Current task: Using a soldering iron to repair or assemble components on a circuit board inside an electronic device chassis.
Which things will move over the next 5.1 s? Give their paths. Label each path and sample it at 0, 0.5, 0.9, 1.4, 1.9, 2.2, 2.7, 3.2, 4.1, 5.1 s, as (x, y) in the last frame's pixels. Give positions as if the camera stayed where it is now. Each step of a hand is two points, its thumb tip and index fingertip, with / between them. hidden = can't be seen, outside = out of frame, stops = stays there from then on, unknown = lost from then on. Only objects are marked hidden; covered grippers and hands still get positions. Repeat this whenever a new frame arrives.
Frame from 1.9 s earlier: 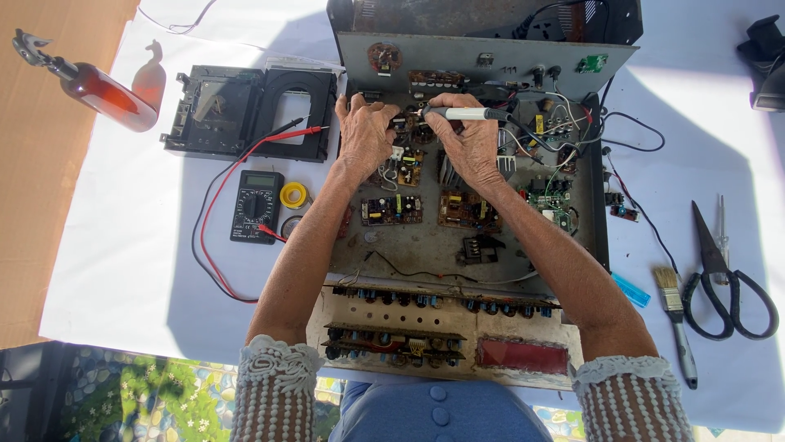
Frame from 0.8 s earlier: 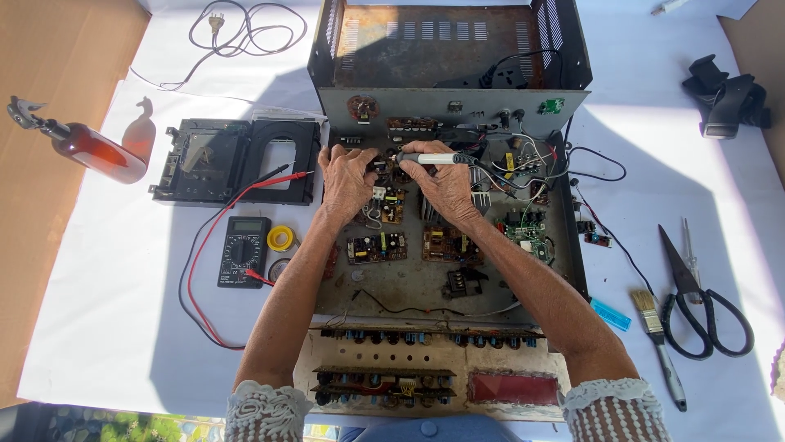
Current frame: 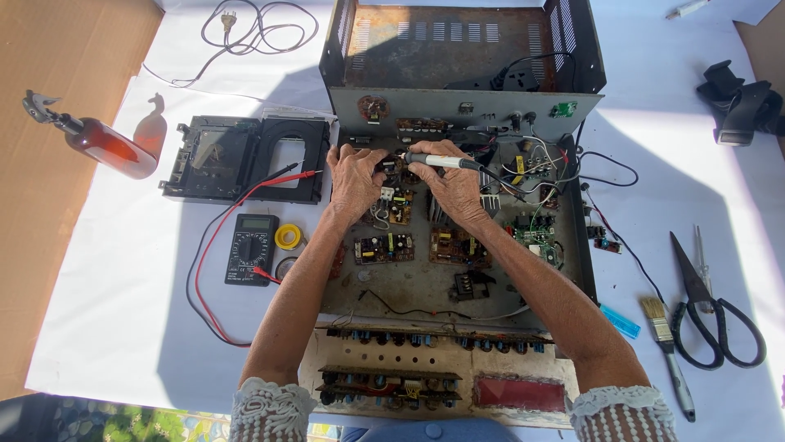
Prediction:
right hand: (409, 158)/(428, 132) (400, 174)/(412, 143) (399, 168)/(409, 149) (404, 167)/(420, 147) (403, 166)/(417, 147) (407, 165)/(420, 148) (402, 170)/(417, 145) (412, 158)/(420, 146) (416, 155)/(427, 142) (419, 156)/(423, 149)

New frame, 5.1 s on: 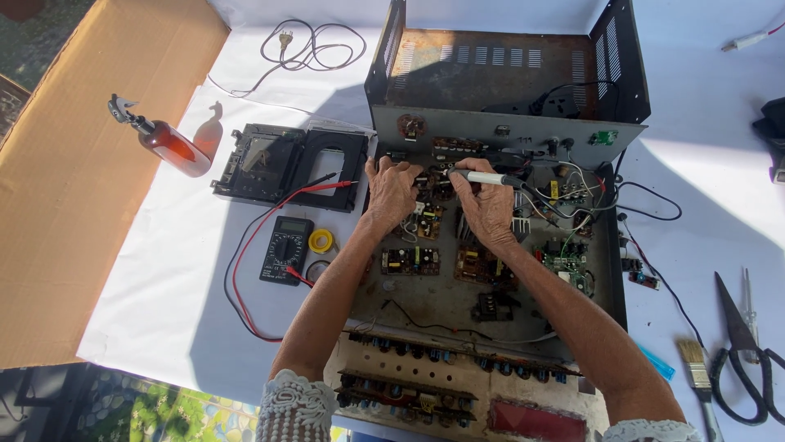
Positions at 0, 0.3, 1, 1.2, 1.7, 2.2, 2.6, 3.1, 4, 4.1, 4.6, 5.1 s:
white soldering iron: (483, 177) (484, 178) (498, 178) (490, 177) (489, 179) (483, 179) (456, 199) (448, 191) stops
left hand: (414, 192)/(420, 170) (415, 190)/(421, 169) (416, 193)/(420, 172) (415, 192)/(420, 172) (416, 193)/(422, 172) (400, 206)/(405, 186) (396, 244)/(400, 228) stops
right hand: (454, 175)/(459, 169) (455, 175)/(459, 170) (463, 176)/(465, 177) (455, 180)/(460, 179) (457, 178)/(459, 179) (447, 184)/(449, 182) (427, 203)/(430, 190) (420, 195)/(426, 179) stops

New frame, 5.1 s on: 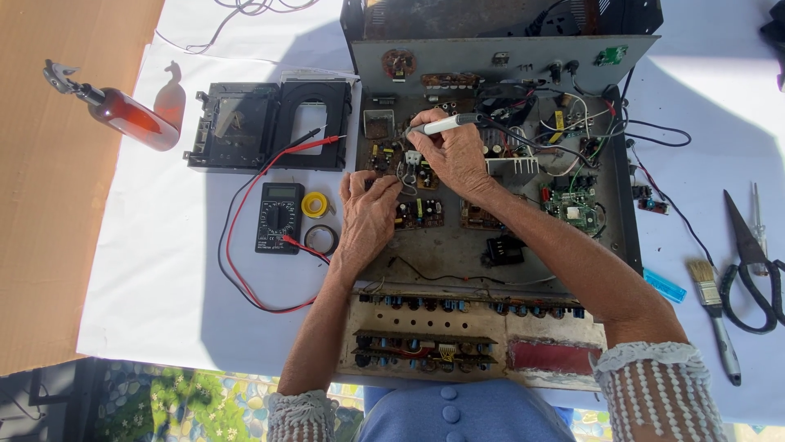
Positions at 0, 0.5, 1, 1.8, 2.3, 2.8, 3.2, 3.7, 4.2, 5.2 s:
white soldering iron: (440, 125) (462, 125) (458, 126) (460, 123) (458, 124) (457, 124) (463, 116) (474, 120) stops
right hand: (413, 133)/(416, 123) (426, 130)/(443, 141) (429, 137)/(432, 131) (426, 140)/(431, 128) (424, 136)/(438, 146) (421, 138)/(432, 139) (431, 139)/(438, 144) (435, 134)/(439, 137) (429, 145)/(435, 136) (435, 133)/(447, 144)

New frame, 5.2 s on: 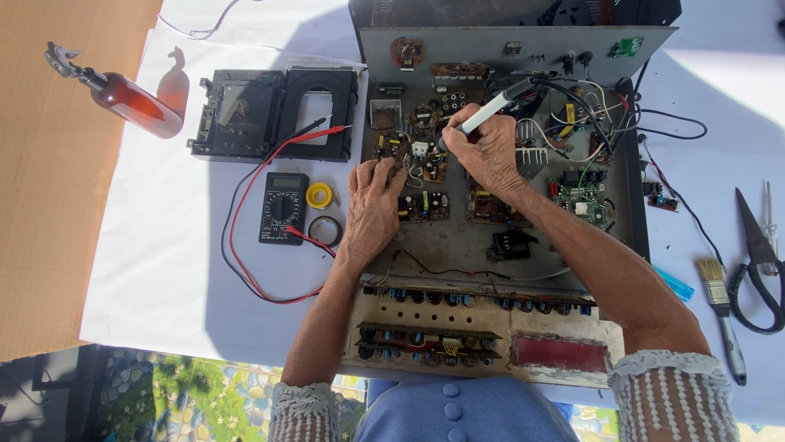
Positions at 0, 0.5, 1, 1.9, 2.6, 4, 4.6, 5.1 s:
white soldering iron: (483, 114) (487, 116) (498, 113) (462, 130) (500, 134) (524, 184) (522, 192) (517, 182)
left hand: (389, 196)/(404, 173) (389, 197)/(404, 174) (391, 195)/(405, 174) (391, 193)/(405, 174) (392, 196)/(406, 175) (409, 227)/(407, 198) stops
right hand: (444, 125)/(456, 136) (450, 128)/(451, 129) (460, 124)/(460, 126) (434, 138)/(437, 132) (459, 160)/(463, 148) (471, 200)/(478, 180) (468, 199)/(474, 187) (465, 197)/(469, 182)

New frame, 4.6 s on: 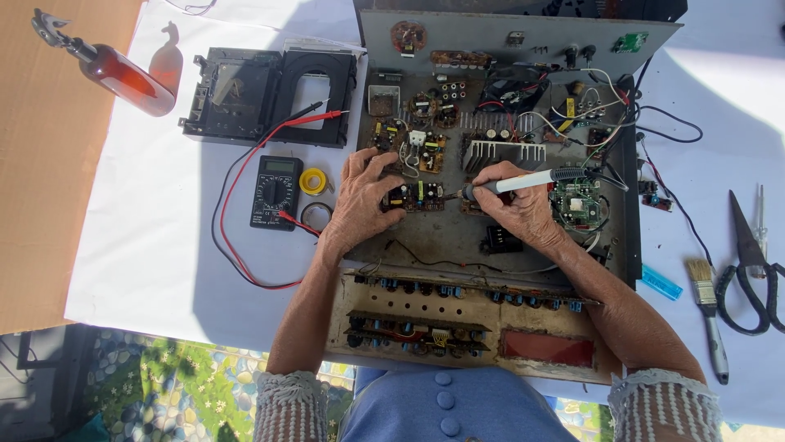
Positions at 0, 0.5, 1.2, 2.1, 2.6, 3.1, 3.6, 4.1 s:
white soldering iron: (519, 183) (515, 172) (508, 170) (511, 174) (509, 173) (505, 180) stops

